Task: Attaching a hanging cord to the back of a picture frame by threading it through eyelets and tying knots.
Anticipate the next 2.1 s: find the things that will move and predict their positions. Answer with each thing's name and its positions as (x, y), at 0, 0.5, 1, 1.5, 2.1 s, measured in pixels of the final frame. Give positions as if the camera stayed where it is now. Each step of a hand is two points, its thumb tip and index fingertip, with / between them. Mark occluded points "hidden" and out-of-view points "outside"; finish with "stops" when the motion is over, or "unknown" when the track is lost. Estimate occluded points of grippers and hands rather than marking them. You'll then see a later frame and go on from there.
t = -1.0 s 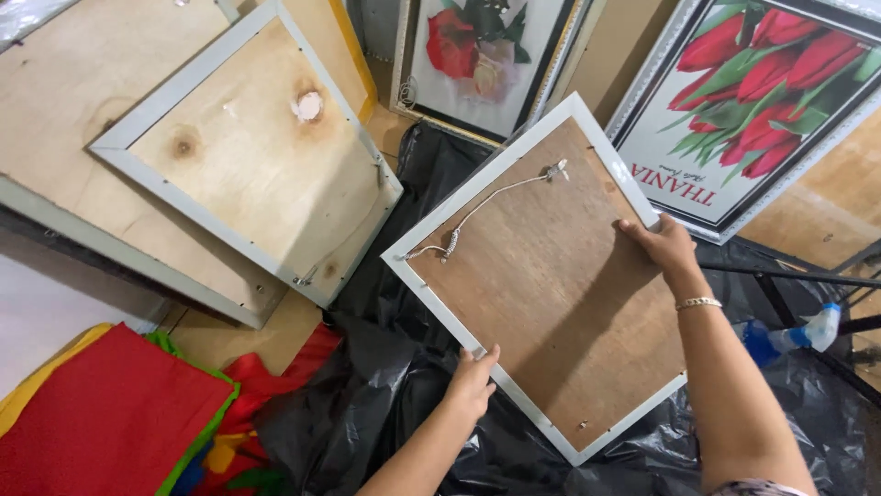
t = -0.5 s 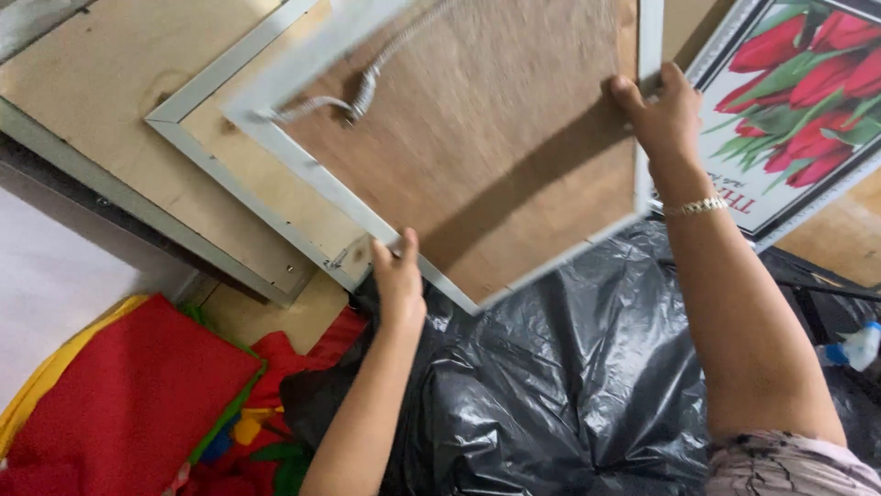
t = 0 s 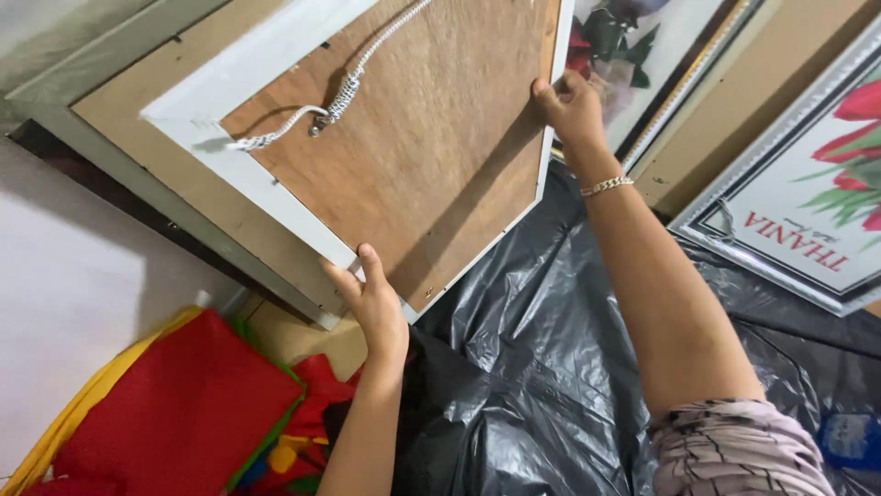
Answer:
white picture frame with brown wooden back and hanging cord: (417, 138) (396, 127) (378, 128) (358, 132) (363, 140)
left hand: (364, 250)/(328, 261) (357, 245)/(331, 241) (345, 230)/(312, 231) (331, 214)/(296, 221) (336, 220)/(314, 223)
right hand: (532, 83)/(542, 89) (496, 89)/(500, 86) (472, 126)/(498, 103) (419, 284)/(447, 260) (424, 312)/(443, 276)

